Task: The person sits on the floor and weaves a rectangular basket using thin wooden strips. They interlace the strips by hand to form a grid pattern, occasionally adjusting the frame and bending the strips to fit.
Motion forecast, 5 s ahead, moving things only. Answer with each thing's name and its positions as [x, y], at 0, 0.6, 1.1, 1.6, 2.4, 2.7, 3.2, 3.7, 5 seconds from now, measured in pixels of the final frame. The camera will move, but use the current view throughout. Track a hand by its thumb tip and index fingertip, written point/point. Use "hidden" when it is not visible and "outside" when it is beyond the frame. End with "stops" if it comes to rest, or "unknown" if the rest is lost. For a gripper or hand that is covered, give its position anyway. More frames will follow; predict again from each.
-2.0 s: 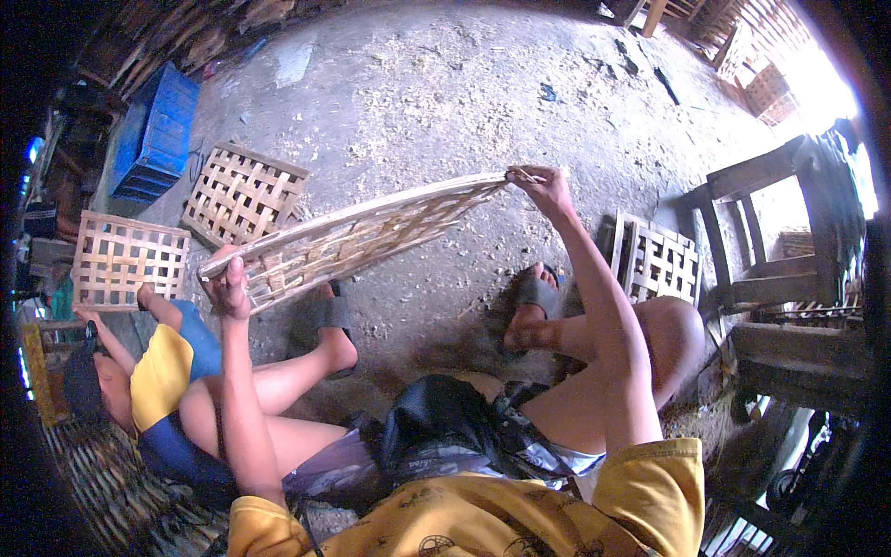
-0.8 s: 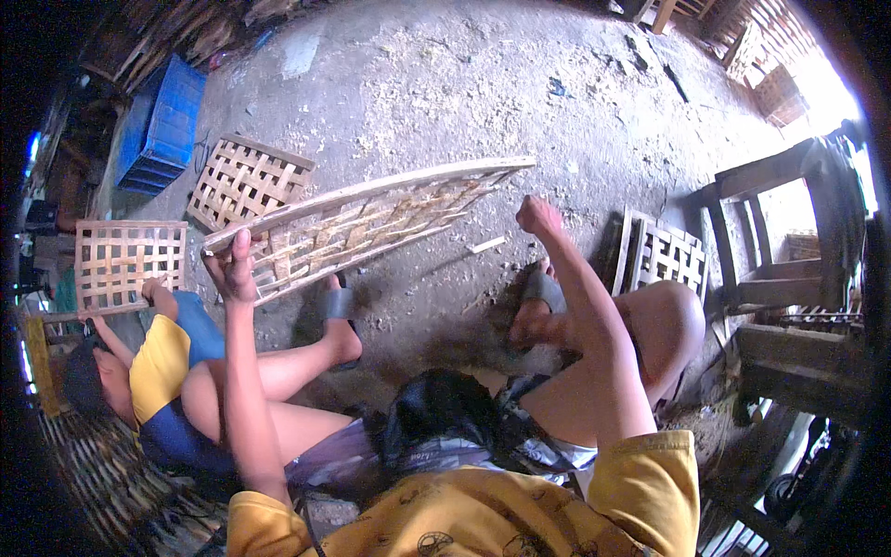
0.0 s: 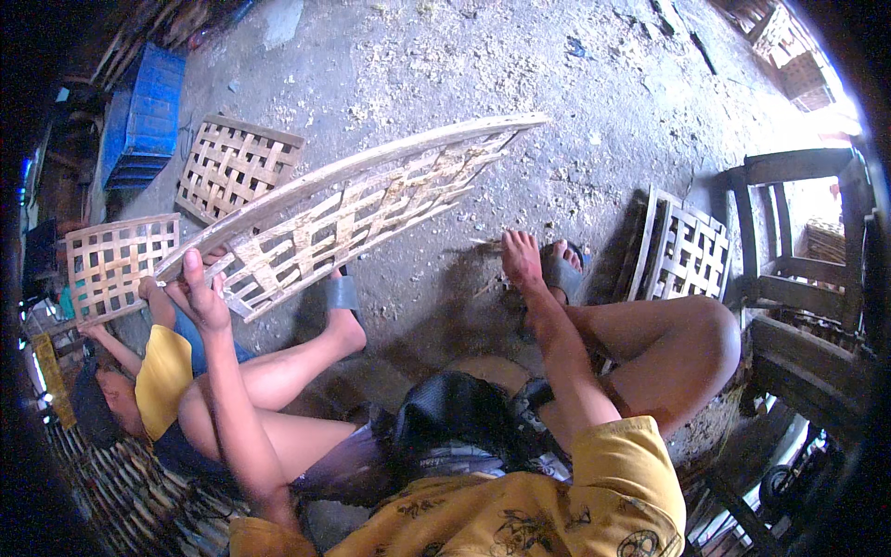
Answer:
woven bamboo lattice panel: [348, 212] [329, 214] [335, 217] [336, 214] [322, 233] [318, 233] [333, 226] [358, 234] [423, 133]
short flat bamboo stick: [507, 173] [523, 96] [505, 177] [498, 155] [485, 165] [515, 128] [418, 44] [242, 221] [310, 178]
left hand: [187, 251]/[206, 246] [198, 233]/[222, 251] [210, 232]/[226, 247] [209, 228]/[227, 248] [209, 242]/[217, 237] [252, 199]/[256, 197] [309, 182]/[298, 125] [364, 183]/[352, 149] [327, 114]/[314, 95]
right hand: [504, 247]/[504, 236] [539, 110]/[529, 112] [504, 183]/[498, 190] [498, 166]/[488, 174] [496, 170]/[490, 186] [524, 136]/[513, 143] [488, 83]/[486, 71] [388, 126]/[417, 46] [394, 153]/[412, 133]

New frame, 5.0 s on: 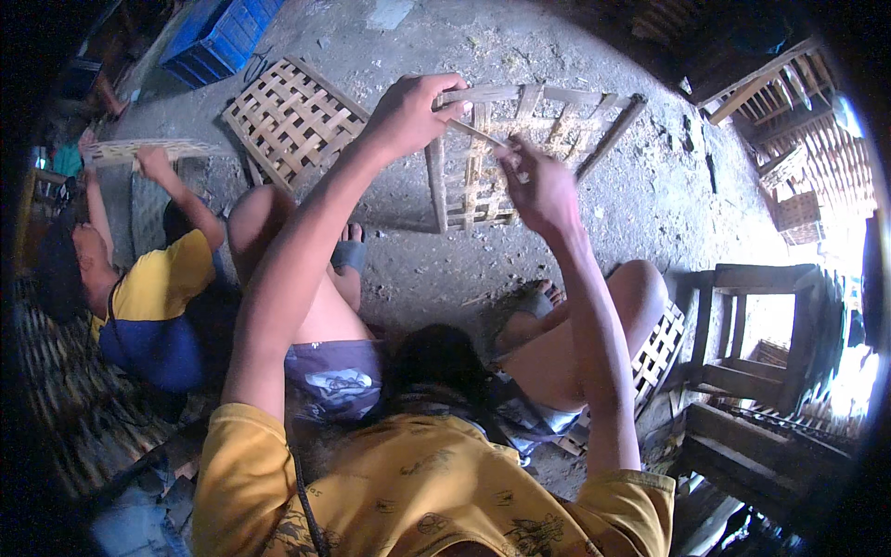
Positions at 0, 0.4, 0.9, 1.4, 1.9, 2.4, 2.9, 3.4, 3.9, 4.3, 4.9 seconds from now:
woven bamboo lattice panel: [518, 150] [509, 158] [522, 165] [520, 171] [525, 174] [524, 172] [525, 161] [525, 160] [524, 162] [520, 164] [485, 155]
short flat bamboo stick: [479, 135] [471, 186] [479, 179] [489, 170] [501, 159] [520, 166] [479, 167] [486, 203] [478, 209] [483, 199] [526, 147]
left hand: [466, 106]/[458, 88] [466, 115]/[458, 108] [483, 115]/[469, 115] [478, 118]/[478, 116] [475, 106]/[477, 110] [488, 115]/[480, 117] [483, 101]/[471, 110] [493, 106]/[479, 113] [492, 103]/[476, 108] [471, 115]/[466, 123] [468, 119]/[452, 143]
right hand: [502, 152]/[510, 147] [495, 197]/[499, 199] [479, 240]/[479, 240] [465, 248]/[467, 245] [530, 183]/[528, 180] [550, 186]/[551, 192] [484, 192]/[486, 195] [480, 205]/[475, 223] [471, 213]/[465, 232] [478, 208]/[472, 229] [514, 189]/[508, 198]

